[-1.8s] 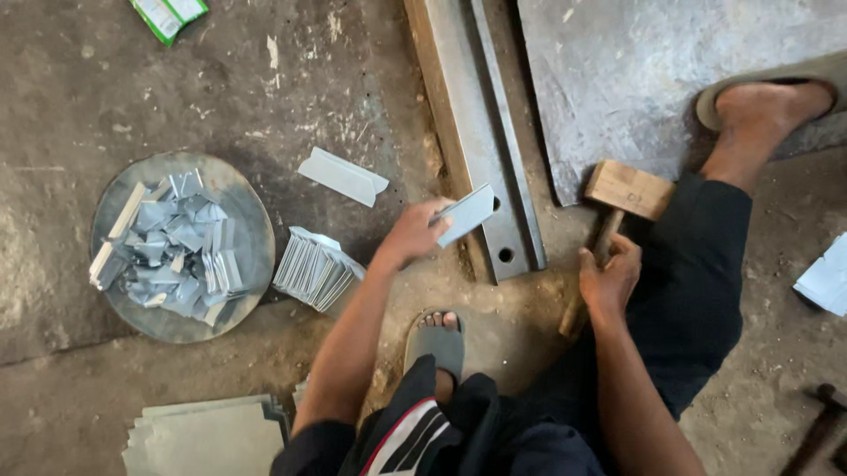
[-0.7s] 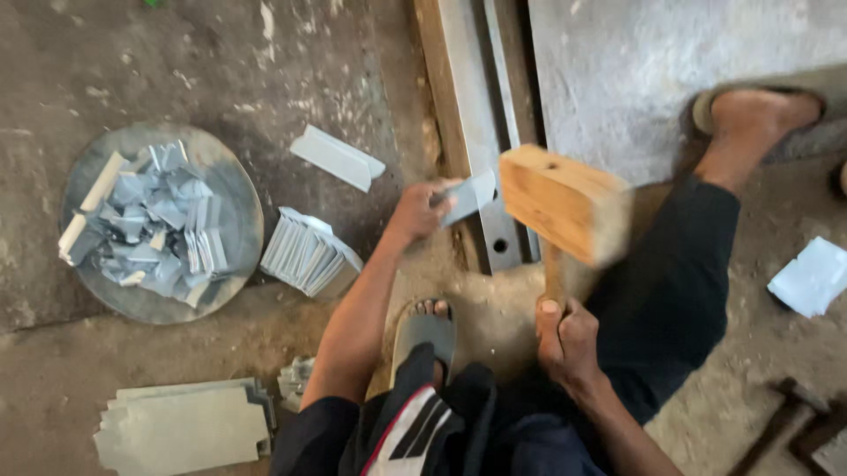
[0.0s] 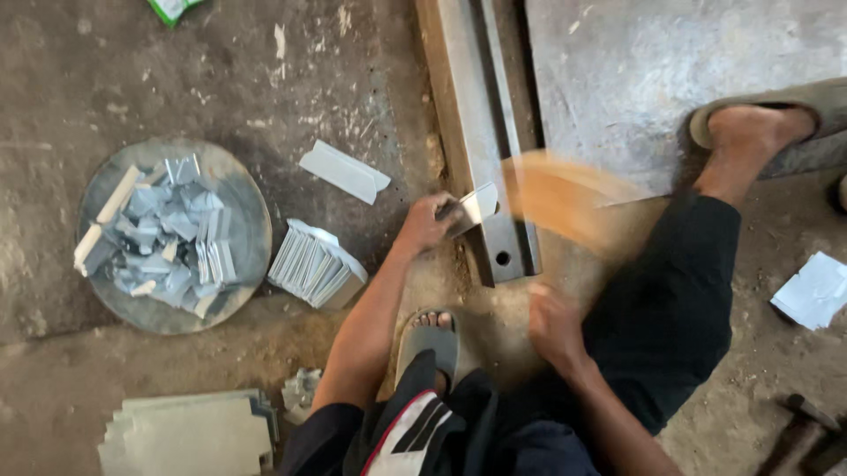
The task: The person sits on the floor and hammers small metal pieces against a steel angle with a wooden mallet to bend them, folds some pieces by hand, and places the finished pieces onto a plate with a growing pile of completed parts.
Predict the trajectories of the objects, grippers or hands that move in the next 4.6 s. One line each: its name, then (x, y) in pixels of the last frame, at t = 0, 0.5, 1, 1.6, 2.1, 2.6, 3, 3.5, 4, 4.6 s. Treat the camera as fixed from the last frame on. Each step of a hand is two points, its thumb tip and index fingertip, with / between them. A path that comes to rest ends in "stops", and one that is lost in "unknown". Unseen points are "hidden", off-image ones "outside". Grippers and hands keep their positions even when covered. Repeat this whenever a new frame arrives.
wooden mallet: (566, 208) (528, 212) (528, 189) (574, 221) (574, 221) (574, 221) (574, 221) (571, 218) (590, 200) (522, 198)
folded sheet metal piece: (472, 210) (466, 213) (462, 214) (492, 263) (478, 268) (490, 255) (483, 244) (469, 210) stops
left hand: (465, 211)/(458, 201) (465, 210)/(461, 200) (458, 213)/(452, 203) (485, 261)/(483, 234) (458, 272)/(450, 258) (488, 273)/(488, 248) (481, 256)/(481, 232) (465, 221)/(468, 195) stops
right hand: (543, 297)/(536, 305) (531, 295)/(527, 318) (550, 278)/(557, 293) (511, 253)/(504, 248) (499, 268)/(499, 257) (490, 276)/(496, 271) (507, 272)/(505, 254) (542, 275)/(551, 288) (563, 302)/(554, 306) (536, 277)/(532, 288)

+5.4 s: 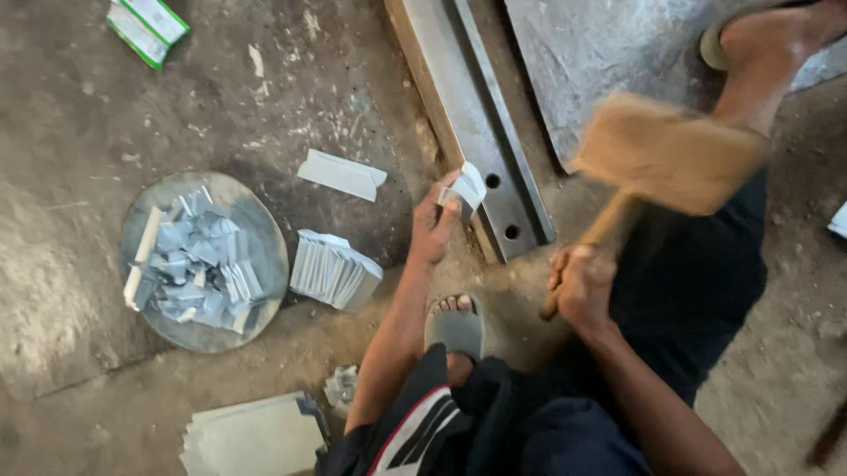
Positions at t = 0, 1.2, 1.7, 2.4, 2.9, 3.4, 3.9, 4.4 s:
wooden mallet: (658, 165) (606, 159) (606, 159) (609, 159) (579, 205) (626, 248) (549, 171) (527, 164)
folded sheet metal piece: (463, 190) (477, 239) (489, 239) (461, 172) (461, 170) (461, 173) (458, 172) (448, 174)
left hand: (455, 199)/(456, 177) (446, 201)/(473, 223) (494, 251)/(488, 217) (456, 162)/(457, 146) (457, 158)/(457, 146) (458, 160)/(456, 148) (453, 164)/(453, 147) (447, 167)/(448, 157)
right hand: (584, 241)/(563, 264) (582, 210)/(596, 200) (515, 230)/(522, 229) (566, 229)/(574, 237) (564, 298)/(555, 306) (562, 305)/(572, 323) (556, 276)/(557, 300) (548, 263)/(555, 286)

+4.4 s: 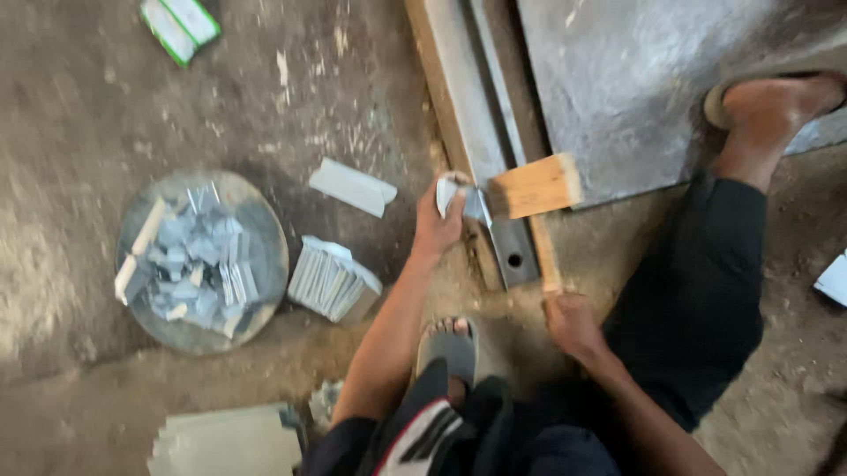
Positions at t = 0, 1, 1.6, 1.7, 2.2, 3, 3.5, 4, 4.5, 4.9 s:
wooden mallet: (536, 198) (535, 210) (589, 207) stops
folded sheet metal piece: (461, 200) (462, 203) (453, 245) (446, 287) (429, 311) hidden hidden hidden hidden hidden
flat sheet metal strip: (355, 182) (355, 182) (355, 182) (355, 182) (355, 182) (355, 182) (372, 194) (515, 283) (559, 284) (519, 337)
flat sheet metal strip: (348, 193) (348, 193) (348, 193) (348, 193) (348, 193) (348, 193) (369, 201) (482, 294) (495, 307) (497, 348)
left hand: (461, 193)/(463, 183) (459, 194)/(461, 185) (449, 241)/(431, 225) (441, 279)/(433, 277) (412, 333)/(401, 310) (357, 276)/(346, 261) (359, 201)/(360, 180) (485, 266)/(490, 261) (504, 291)/(509, 265) (497, 275)/(521, 274)
right hand: (550, 296)/(555, 320) (545, 299)/(551, 324) (576, 293)/(582, 301) (554, 298)/(561, 262) (445, 302)/(446, 308) (467, 325)/(461, 324) (508, 351)/(502, 347) (516, 282)/(512, 274) (574, 284)/(566, 278) (556, 352)/(544, 368)

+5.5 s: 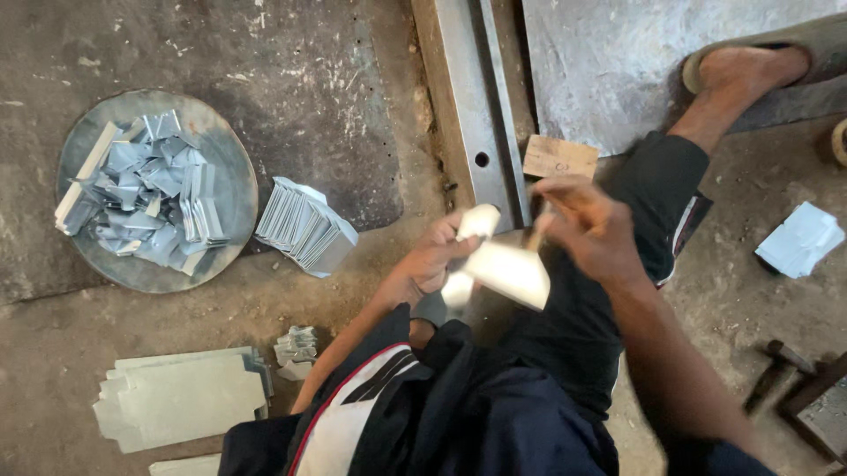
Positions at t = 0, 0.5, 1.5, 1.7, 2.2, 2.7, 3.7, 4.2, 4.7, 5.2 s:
wooden mallet: (559, 163) (559, 163) (559, 163) (559, 163) (559, 163) (559, 163) (557, 172) (541, 163) (544, 153) (576, 159)
flat sheet metal strip: (508, 272) (507, 241) (495, 216) (490, 210) (492, 218) (486, 210) (451, 156) stops
flat sheet metal strip: (468, 251) (476, 285) hidden hidden hidden hidden hidden hidden hidden hidden
left hand: (476, 235)/(487, 219) (484, 228)/(492, 226) (483, 242)/(481, 193) (482, 241)/(478, 193) (487, 240)/(479, 197) (479, 210)/(487, 177) (441, 155)/(455, 142) (438, 149)/(455, 138) (439, 149)/(456, 135) (444, 151)/(440, 141)
right hand: (540, 223)/(532, 200) (555, 200)/(534, 227) (519, 214)/(538, 191) (523, 213)/(544, 190) (510, 221)/(523, 201) (520, 207)/(516, 204) (532, 231)/(543, 228) (535, 240)/(534, 254) (535, 252)/(529, 272) (538, 242)/(528, 263)

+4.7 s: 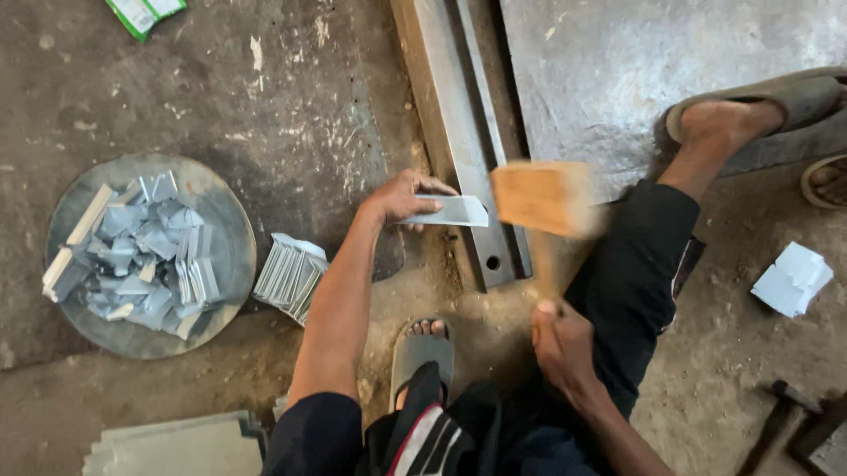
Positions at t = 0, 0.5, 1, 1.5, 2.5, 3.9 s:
wooden mallet: (544, 212) (577, 219) (538, 207) (495, 217) (579, 191) (503, 225)
flat sheet metal strip: (447, 210) (449, 211) (448, 211) (443, 208) (496, 237) (449, 218)
left hand: (439, 207)/(455, 192) (444, 207)/(439, 197) (448, 205)/(439, 191) (441, 205)/(432, 191) (489, 249)/(487, 226) (443, 216)/(450, 198)
right hand: (540, 310)/(535, 330) (543, 301)/(533, 321) (530, 289)/(523, 311) (530, 303)/(537, 303) (496, 265)/(492, 266) (525, 320)/(529, 328)

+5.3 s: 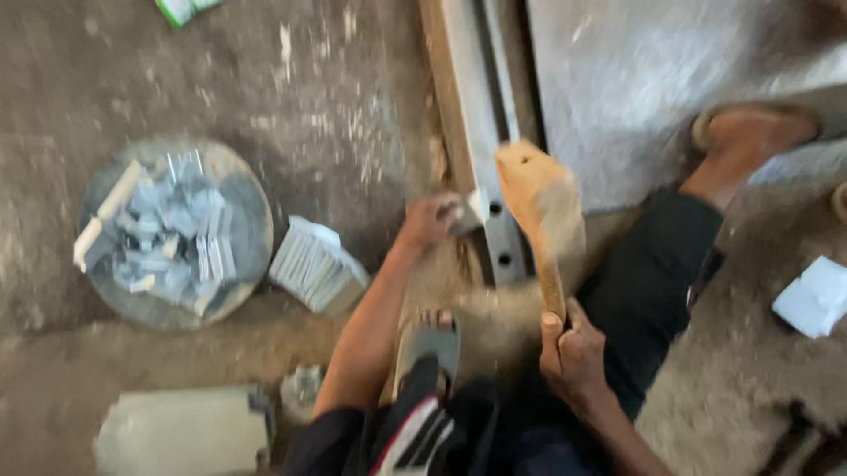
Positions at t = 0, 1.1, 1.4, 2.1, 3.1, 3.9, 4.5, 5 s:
wooden mallet: (543, 212) (567, 198) (576, 202) (576, 202) (566, 206) (514, 180) (578, 203) (560, 194)
flat sheet metal strip: (467, 213) (462, 216) (493, 258) (479, 270) (472, 212) stops
left hand: (463, 209)/(460, 194) (459, 214)/(457, 202) (489, 255)/(493, 240) (456, 268)/(455, 247) (460, 220)/(467, 203) (461, 216)/(465, 195) (459, 217)/(463, 195) (456, 222)/(462, 197)
right hand: (548, 315)/(551, 325) (549, 266)/(540, 279) (514, 257)/(519, 255) (511, 279)/(505, 267) (535, 278)/(549, 277) (541, 268)/(537, 273) (549, 284)/(545, 295) (546, 289)/(537, 320)

